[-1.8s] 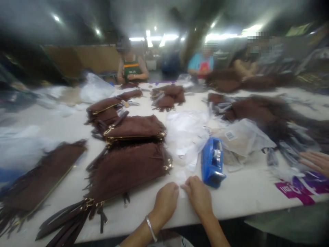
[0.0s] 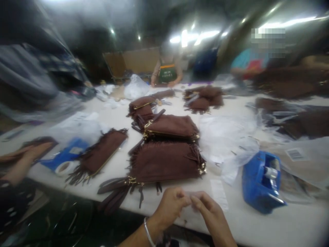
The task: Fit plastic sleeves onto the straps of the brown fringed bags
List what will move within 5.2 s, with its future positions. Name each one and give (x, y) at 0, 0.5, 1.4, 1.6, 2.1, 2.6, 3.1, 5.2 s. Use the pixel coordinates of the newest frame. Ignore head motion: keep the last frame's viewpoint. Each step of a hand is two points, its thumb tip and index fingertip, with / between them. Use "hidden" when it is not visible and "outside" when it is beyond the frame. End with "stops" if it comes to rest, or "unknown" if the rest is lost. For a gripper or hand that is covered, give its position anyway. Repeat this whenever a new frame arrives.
clear plastic sleeve: (190, 204) (159, 223) (137, 231) (133, 230) (131, 229) (126, 229) (124, 235) (128, 215)
left hand: (190, 200)/(185, 204) (156, 201)/(159, 205) (140, 205)/(137, 216) (138, 205)/(142, 210) (136, 208)/(133, 212) (129, 212)/(136, 215) (132, 217)/(131, 220) (95, 195)/(106, 191)
right hand: (193, 198)/(192, 203) (159, 203)/(165, 213) (142, 218)/(148, 229) (139, 218)/(143, 226) (134, 221)/(138, 228) (131, 223)/(136, 231) (128, 228)/(134, 234) (127, 211)/(130, 220)

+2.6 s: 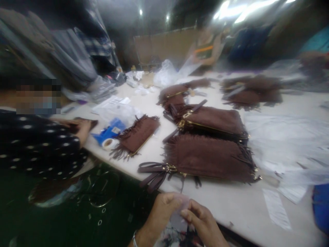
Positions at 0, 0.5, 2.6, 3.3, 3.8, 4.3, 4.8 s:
clear plastic sleeve: (179, 214) (177, 219) (176, 201) (185, 208) (176, 205) (179, 208) (182, 211)
left hand: (183, 200)/(186, 204) (185, 205)/(181, 206) (150, 175)/(155, 174) (186, 205)/(181, 209) (168, 194)/(168, 198) (112, 145)/(112, 141) (141, 160)/(145, 160)
right hand: (184, 210)/(188, 219) (181, 214)/(185, 221) (178, 198)/(177, 205) (191, 214)/(190, 217) unknown

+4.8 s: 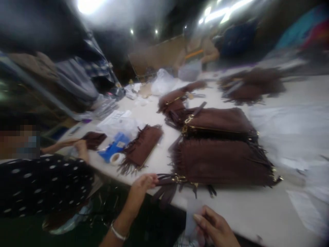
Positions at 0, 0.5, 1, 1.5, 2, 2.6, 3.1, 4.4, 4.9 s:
clear plastic sleeve: (201, 231) (205, 235) (202, 237) (193, 217) (183, 214) (181, 217) (183, 214) (186, 217) (190, 224)
left hand: (150, 175)/(154, 174) (211, 222)/(210, 224) (207, 224)/(203, 220) (193, 222)/(194, 223) (179, 219)/(181, 223) (177, 218)/(179, 222) (180, 218)/(182, 223) (184, 219)/(188, 223) (193, 222)/(190, 224)

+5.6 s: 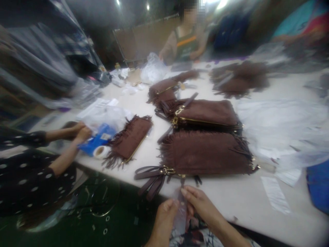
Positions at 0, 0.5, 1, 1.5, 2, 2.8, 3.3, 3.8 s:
clear plastic sleeve: (180, 215) (186, 205) (184, 193) (185, 190) (187, 191) stops
left hand: (179, 198)/(187, 207) (181, 193)/(189, 196) (178, 189)/(181, 185) (181, 183)/(183, 181) (182, 179)/(185, 180) (183, 176)/(184, 182) (181, 178)/(186, 181) (185, 178)/(186, 181)
right hand: (183, 190)/(181, 195) (189, 192)/(191, 197) (191, 184)/(192, 190) (190, 181)/(191, 187) (189, 179)/(190, 186) stops

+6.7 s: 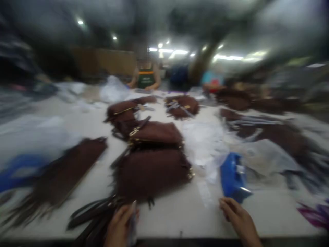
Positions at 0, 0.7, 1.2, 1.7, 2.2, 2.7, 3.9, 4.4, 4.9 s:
clear plastic sleeve: (133, 224) (125, 231) (125, 228) (126, 232) (128, 232) (128, 234) (135, 230) (135, 225) (130, 235)
left hand: (134, 204)/(130, 211) (126, 212)/(129, 214) (127, 212)/(129, 214) (124, 210)/(127, 213) (127, 211)/(129, 214) (128, 214)/(129, 215) (132, 214)/(131, 224) (131, 215)/(134, 213) (129, 208)/(142, 210)
right hand: (216, 202)/(215, 204) (134, 210)/(127, 216) (137, 206)/(129, 211) (133, 206)/(130, 205) (131, 213)/(129, 217) (129, 220)/(127, 217) (129, 223)/(129, 213) (129, 223)/(129, 213) (130, 221)/(130, 221)

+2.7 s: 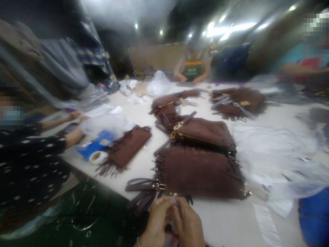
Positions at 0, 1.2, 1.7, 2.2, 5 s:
clear plastic sleeve: (174, 216) (181, 217) (181, 213) (176, 218) hidden
brown fringed bag: (199, 174) (198, 174) (200, 175) (200, 175) (208, 172)
left hand: (175, 199)/(174, 200) (177, 201)/(177, 209) (177, 202)/(179, 201) (177, 195)/(188, 203) (206, 201)/(208, 190)
right hand: (175, 205)/(172, 201) (178, 209)/(176, 199) (177, 209)/(176, 199) (177, 206)/(174, 205) (289, 192)/(280, 195)

